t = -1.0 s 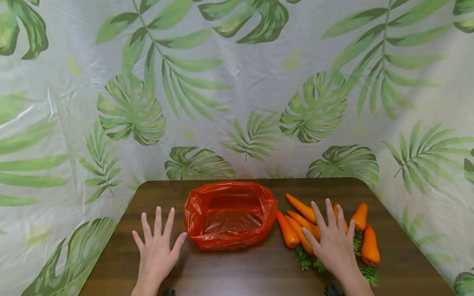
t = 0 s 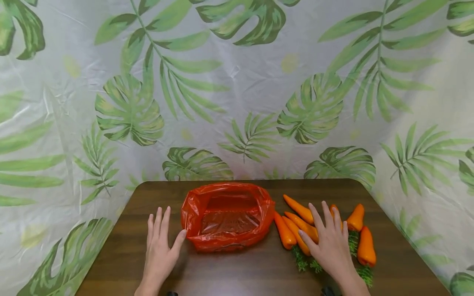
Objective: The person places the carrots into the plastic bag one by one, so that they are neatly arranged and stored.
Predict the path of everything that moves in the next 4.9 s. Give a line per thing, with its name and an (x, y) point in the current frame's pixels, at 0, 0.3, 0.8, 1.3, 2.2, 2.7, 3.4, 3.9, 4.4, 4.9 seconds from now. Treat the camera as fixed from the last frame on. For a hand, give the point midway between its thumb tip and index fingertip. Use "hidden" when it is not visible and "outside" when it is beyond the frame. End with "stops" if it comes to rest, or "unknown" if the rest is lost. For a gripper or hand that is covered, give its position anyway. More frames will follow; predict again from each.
orange carrot with green top: (284, 232) (284, 232) (284, 232) (284, 232) (279, 232) (281, 231) (287, 223) (290, 217) (290, 205) (278, 200)
right hand: (306, 217) (304, 218) (296, 220) (286, 223) (281, 232) (284, 231) (293, 223) (297, 218) (299, 211) (288, 205)

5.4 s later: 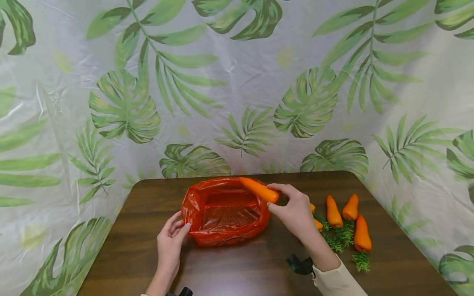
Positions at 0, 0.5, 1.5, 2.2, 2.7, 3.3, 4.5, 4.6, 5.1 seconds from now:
orange carrot with green top: (260, 190) (244, 193) (226, 200) (221, 220) (219, 220) stops
right hand: (270, 194) (255, 195) (239, 200) (234, 216) (232, 218) (232, 219) (254, 204) (257, 204) (279, 210)

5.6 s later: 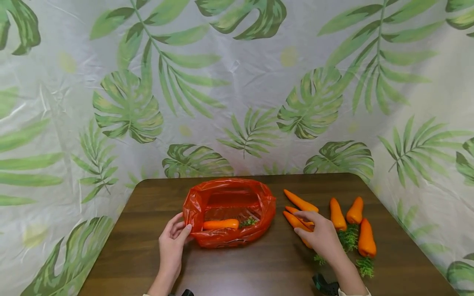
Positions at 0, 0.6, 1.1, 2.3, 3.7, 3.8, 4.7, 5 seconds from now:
orange carrot with green top: (297, 224) (296, 226) (294, 227) (294, 236) (297, 229) (297, 227) (264, 213) (244, 208)
right hand: (296, 219) (300, 224) (301, 226) (298, 232) (302, 220) (301, 218) (287, 198) (275, 193)

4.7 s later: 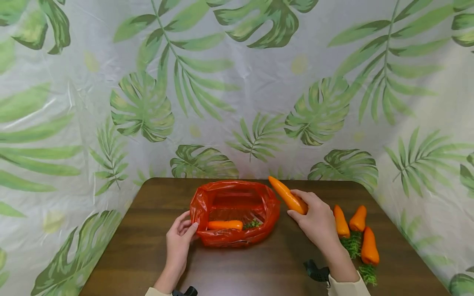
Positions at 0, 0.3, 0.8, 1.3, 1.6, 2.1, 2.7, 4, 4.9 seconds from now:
orange carrot with green top: (288, 197) (276, 191) (258, 189) (242, 191) (234, 196) (230, 203) (226, 209) (225, 215) (225, 216)
right hand: (292, 201) (280, 196) (264, 194) (250, 196) (242, 199) (238, 205) (236, 209) stops

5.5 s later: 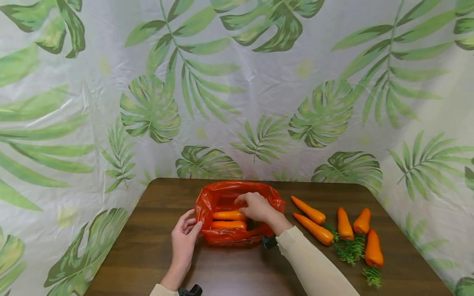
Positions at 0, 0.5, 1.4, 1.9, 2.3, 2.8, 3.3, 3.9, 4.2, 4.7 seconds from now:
orange carrot with green top: (314, 229) (314, 229) (314, 229) (314, 229) (314, 229) (314, 229) (314, 229) (316, 219) (311, 220) (311, 221)
right hand: (240, 207) (245, 199) (274, 198) (290, 203) (301, 207) (310, 213) (314, 218) (315, 225) (313, 228) (311, 231)

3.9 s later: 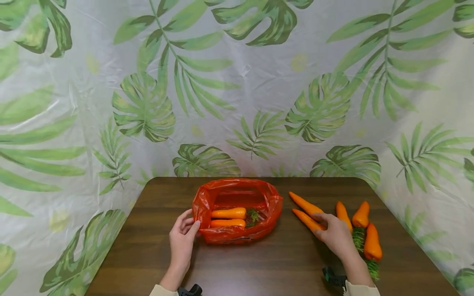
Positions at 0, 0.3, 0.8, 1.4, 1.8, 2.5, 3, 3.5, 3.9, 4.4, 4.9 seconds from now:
orange carrot with green top: (309, 222) (304, 222) (304, 223) (302, 221) (295, 224) (299, 221) (302, 220) (309, 215) (299, 217) (282, 215) (267, 209)
right hand: (313, 221) (311, 224) (310, 227) (308, 227) (307, 227) (310, 225) (309, 221) (312, 212) (308, 206) (300, 201) (289, 197)

